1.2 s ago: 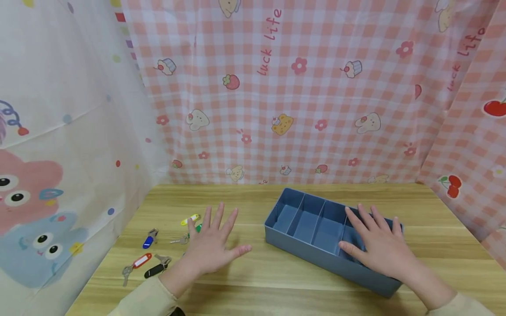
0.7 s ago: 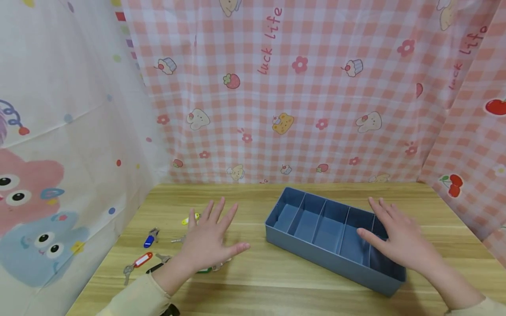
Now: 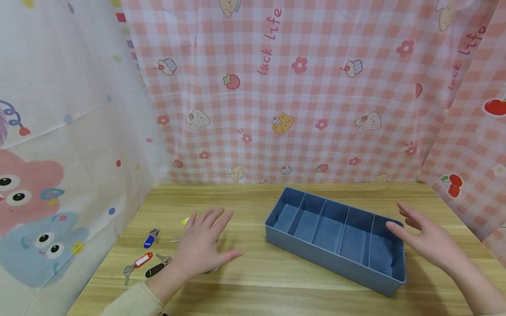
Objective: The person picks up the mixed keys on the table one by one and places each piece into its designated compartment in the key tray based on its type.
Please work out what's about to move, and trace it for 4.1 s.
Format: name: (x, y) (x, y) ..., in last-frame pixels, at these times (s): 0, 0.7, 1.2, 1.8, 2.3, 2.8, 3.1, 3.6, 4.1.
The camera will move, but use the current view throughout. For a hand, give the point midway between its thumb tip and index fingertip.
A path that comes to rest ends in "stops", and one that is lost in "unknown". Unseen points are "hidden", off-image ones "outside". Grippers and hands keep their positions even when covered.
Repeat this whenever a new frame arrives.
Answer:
blue divided plastic tray: (334, 240) (334, 240) (334, 240) (329, 238) (317, 233) (305, 232) (303, 234) stops
left hand: (238, 227) (227, 237) (217, 236) (195, 229) (177, 229) (157, 230) (147, 239) (142, 250) (140, 256)
right hand: (385, 210) (401, 218) (398, 228) (388, 228) (373, 221) (358, 216) (356, 214) (352, 214) (351, 214)

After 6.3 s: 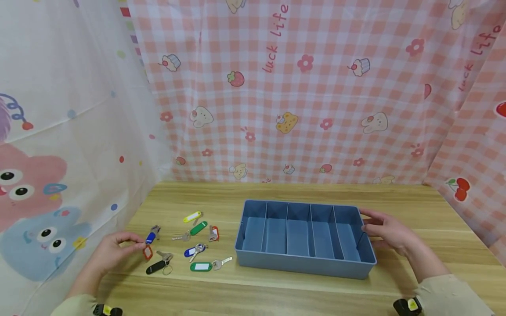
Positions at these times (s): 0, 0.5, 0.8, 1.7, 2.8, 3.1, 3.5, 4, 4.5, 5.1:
key with red tag: (147, 251) (166, 245) (181, 243) (221, 236) (268, 227) (285, 228) (302, 228) (323, 229) (335, 228) (341, 225)
left hand: (150, 239) (167, 234) (181, 232) (221, 224) (268, 214) (284, 215) (302, 213) (323, 215) (335, 213) (342, 212)

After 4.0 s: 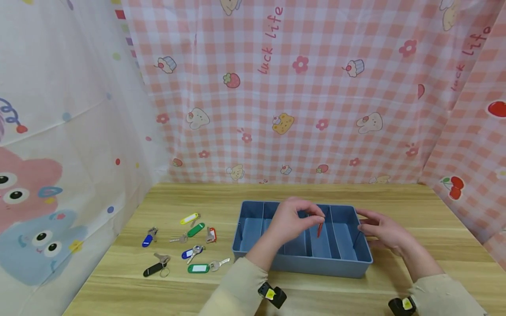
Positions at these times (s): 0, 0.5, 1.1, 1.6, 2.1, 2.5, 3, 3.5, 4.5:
key with red tag: (319, 229) (331, 228) (338, 225) (344, 220) (345, 218) (340, 228) stops
left hand: (319, 215) (332, 213) (338, 211) (343, 207) (344, 205) (345, 202) (347, 209) (344, 212) (321, 216)

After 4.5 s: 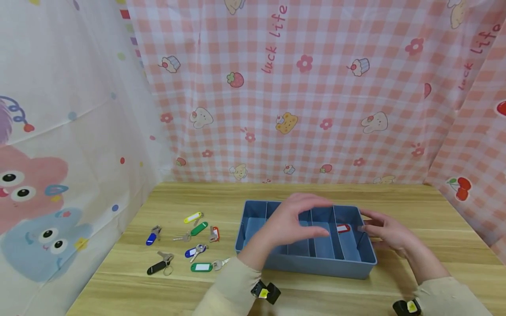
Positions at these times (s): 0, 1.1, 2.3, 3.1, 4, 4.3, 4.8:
left hand: (324, 216) (285, 215) (241, 209) (227, 222) (220, 236) stops

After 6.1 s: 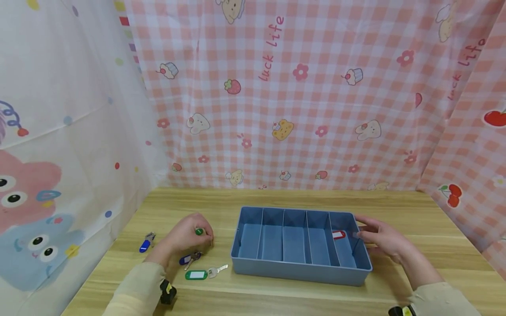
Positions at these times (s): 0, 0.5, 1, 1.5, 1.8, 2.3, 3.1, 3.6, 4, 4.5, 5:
key with red tag: (212, 242) (213, 239) (214, 234) (217, 229) (220, 222) (228, 214) (247, 214) (261, 219) (273, 222) (289, 226) (303, 230)
left hand: (212, 235) (212, 228) (213, 224) (216, 219) (219, 213) (227, 204) (246, 204) (259, 208) (271, 211) (287, 215) (302, 218)

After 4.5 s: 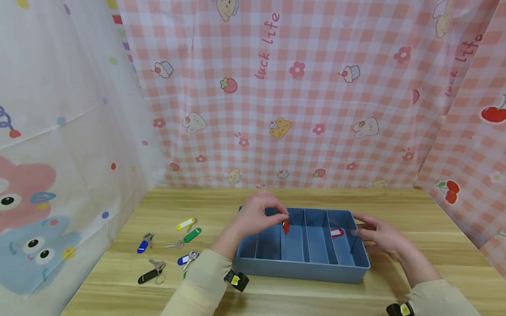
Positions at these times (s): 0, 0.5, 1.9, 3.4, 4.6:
key with red tag: (286, 225) (301, 229) (343, 232) (345, 257) (345, 257)
left hand: (285, 214) (300, 216) (341, 218) (349, 216) (339, 222)

